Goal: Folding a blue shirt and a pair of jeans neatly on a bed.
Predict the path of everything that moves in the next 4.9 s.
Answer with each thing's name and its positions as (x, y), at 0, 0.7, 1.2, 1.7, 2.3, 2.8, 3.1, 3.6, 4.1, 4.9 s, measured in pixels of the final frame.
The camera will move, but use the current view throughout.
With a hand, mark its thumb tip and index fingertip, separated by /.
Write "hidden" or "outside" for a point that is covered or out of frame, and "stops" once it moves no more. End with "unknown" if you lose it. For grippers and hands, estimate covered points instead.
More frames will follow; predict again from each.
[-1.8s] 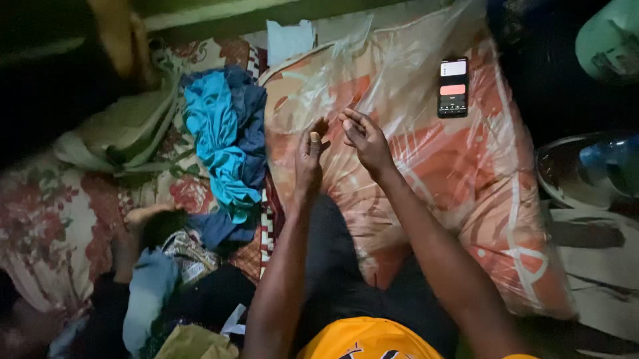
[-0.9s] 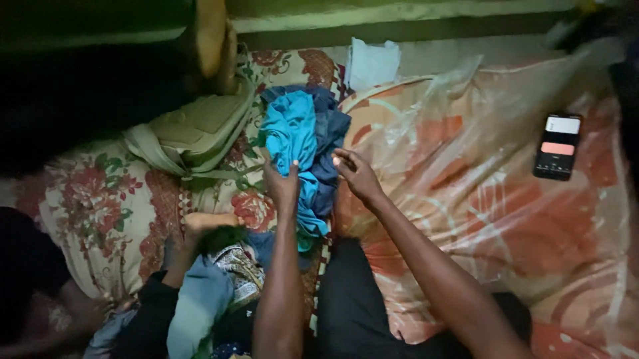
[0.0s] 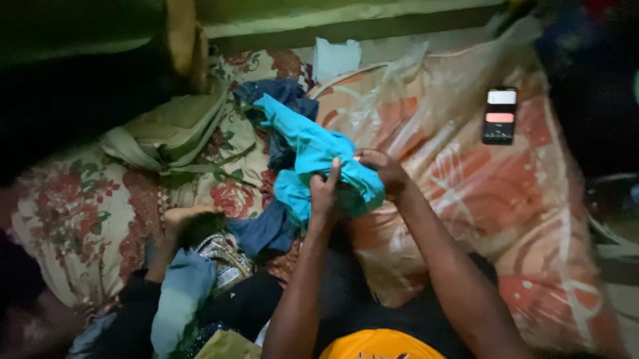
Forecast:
turquoise blue t-shirt: (321, 160) (378, 192) (381, 202) (352, 198) (369, 208) (388, 193) (378, 183) (372, 178) (377, 176) (457, 197)
left hand: (333, 160)/(342, 171) (330, 161)/(348, 158) (331, 164)/(359, 157) (274, 156)/(289, 144) (354, 214)/(356, 185) (345, 174)/(340, 185) (332, 146)/(327, 150) (316, 144)/(313, 153) (327, 145)/(326, 131) (370, 172)/(367, 169)
right hand: (360, 162)/(351, 157) (385, 196)/(383, 187) (387, 214)/(375, 173) (400, 185)/(392, 172) (376, 201)/(371, 193) (422, 152)/(422, 153) (405, 121)/(408, 126) (394, 144)/(403, 141) (359, 139)/(352, 138) (503, 153)/(491, 143)

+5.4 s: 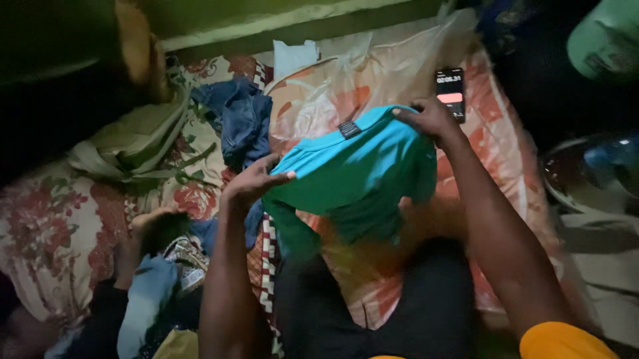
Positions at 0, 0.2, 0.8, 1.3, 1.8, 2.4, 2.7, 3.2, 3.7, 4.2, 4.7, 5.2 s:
turquoise blue t-shirt: (354, 177) (345, 162) (307, 134) (311, 136) (312, 137) (308, 139) (309, 138) (304, 135) (307, 130) (311, 128) (320, 132) (323, 143)
left hand: (293, 174)/(288, 173) (278, 153)/(274, 153) (267, 120)/(261, 119) (284, 164)/(286, 170) (271, 152)/(272, 158) (271, 159)/(266, 159) (269, 163)/(278, 160) (289, 176)/(293, 168) (260, 166)/(257, 169) (278, 165)/(274, 167) (242, 131)/(241, 120) (247, 126)/(245, 126)
right hand: (394, 114)/(405, 119) (383, 99)/(388, 98) (336, 98)/(343, 93) (346, 132)/(349, 139) (360, 130)/(358, 137) (354, 149)/(357, 155) (352, 164)/(354, 161) (357, 156)/(355, 155) (389, 136)/(378, 141) (364, 137)/(377, 127) (283, 136)/(286, 126) (253, 98)/(249, 76)

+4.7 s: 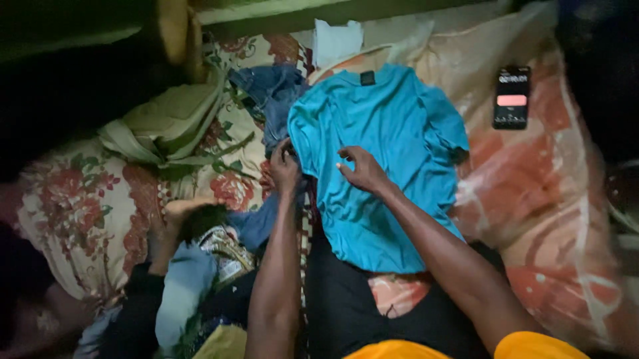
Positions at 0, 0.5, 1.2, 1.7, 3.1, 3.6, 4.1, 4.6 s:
turquoise blue t-shirt: (379, 165) (385, 183) (382, 184) (379, 178) (384, 179) (375, 181) (374, 178) (379, 181)
left hand: (288, 152)/(287, 140) (295, 150)/(291, 147) (283, 176)/(277, 175) (247, 165)/(253, 168) (394, 139)/(384, 109) (424, 134)/(428, 118) (438, 139)/(426, 103) (432, 137)/(423, 111)
right hand: (337, 166)/(340, 153) (308, 123)/(305, 97) (312, 118)/(312, 107) (305, 107)/(307, 97) (466, 108)/(480, 95) (483, 110)/(479, 114) (483, 140)/(488, 126) (487, 109)/(506, 100)

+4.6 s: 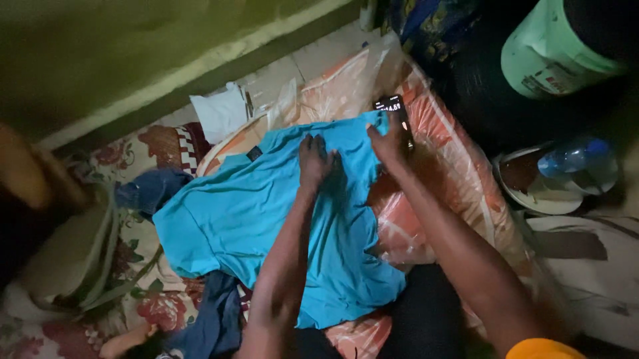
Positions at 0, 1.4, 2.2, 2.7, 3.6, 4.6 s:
turquoise blue t-shirt: (298, 217) (285, 219) (289, 227) (300, 219) stops
left hand: (338, 155)/(321, 133) (333, 116)/(327, 114) (234, 214)/(224, 209) (185, 247)/(198, 241) (247, 216)/(229, 191) (209, 167)/(203, 159)
right hand: (369, 122)/(383, 109) (368, 188)/(367, 178) (271, 213)/(267, 208) (177, 223)/(176, 209) (271, 178)/(271, 177) (274, 143)/(276, 132)

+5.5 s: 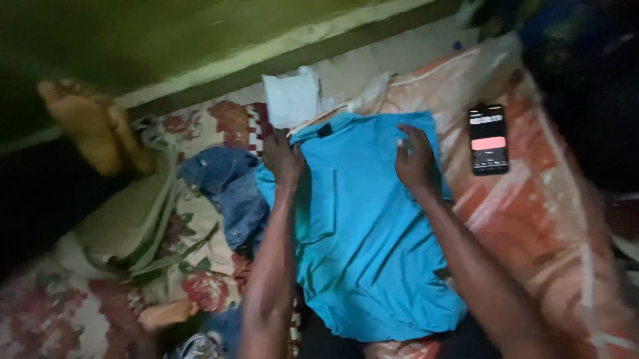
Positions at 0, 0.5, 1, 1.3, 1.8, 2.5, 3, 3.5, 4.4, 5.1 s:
turquoise blue t-shirt: (369, 224) (357, 220) (365, 227) (350, 228) (356, 232) (356, 233) (355, 211) (350, 203) (355, 208) (342, 200)
left hand: (301, 147)/(290, 134) (408, 178)/(404, 162) (375, 154)/(385, 157) (320, 158)/(326, 165) (323, 144)/(311, 131) (287, 185)/(271, 166) (270, 140)/(259, 134) (349, 207)/(346, 201) (382, 241)/(381, 247) (379, 249)/(381, 250)
right hand: (400, 140)/(401, 127) (420, 163)/(427, 159) (377, 150)/(374, 135) (330, 179)/(329, 175) (363, 195)/(364, 184) (373, 136)/(380, 132) (378, 93)/(383, 93) (390, 194)/(398, 184) (400, 271)/(404, 251) (390, 273)/(390, 261)

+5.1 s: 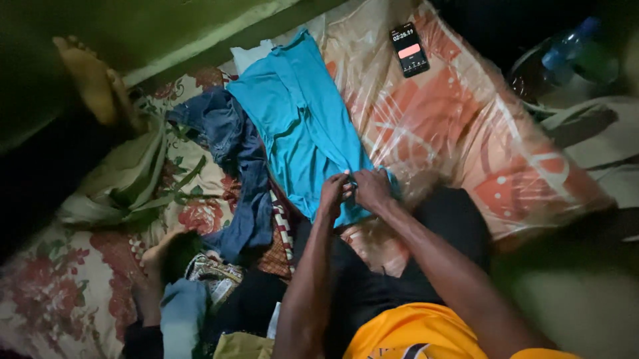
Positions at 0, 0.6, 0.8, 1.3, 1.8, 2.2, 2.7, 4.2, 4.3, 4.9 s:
turquoise blue t-shirt: (302, 130) (286, 124) (287, 120) (295, 126) (297, 125) (313, 137) (303, 141) (298, 141) (302, 136) (302, 136)
left hand: (345, 171)/(348, 175) (322, 166)/(323, 164) (332, 163)/(336, 168) (305, 192)/(288, 185) (286, 192)/(277, 188) (304, 204)/(298, 204) (321, 184)/(303, 180) (332, 182)/(324, 169) (337, 175)/(328, 163) (294, 104)/(289, 99)
right hand: (358, 187)/(356, 177) (350, 191)/(352, 179) (343, 181)/(341, 168) (363, 172)/(365, 166) (373, 163)/(365, 165) (394, 143)/(392, 148) (369, 173)/(362, 160) (363, 174)/(364, 159) (358, 164)/(361, 149) (322, 90)/(324, 86)

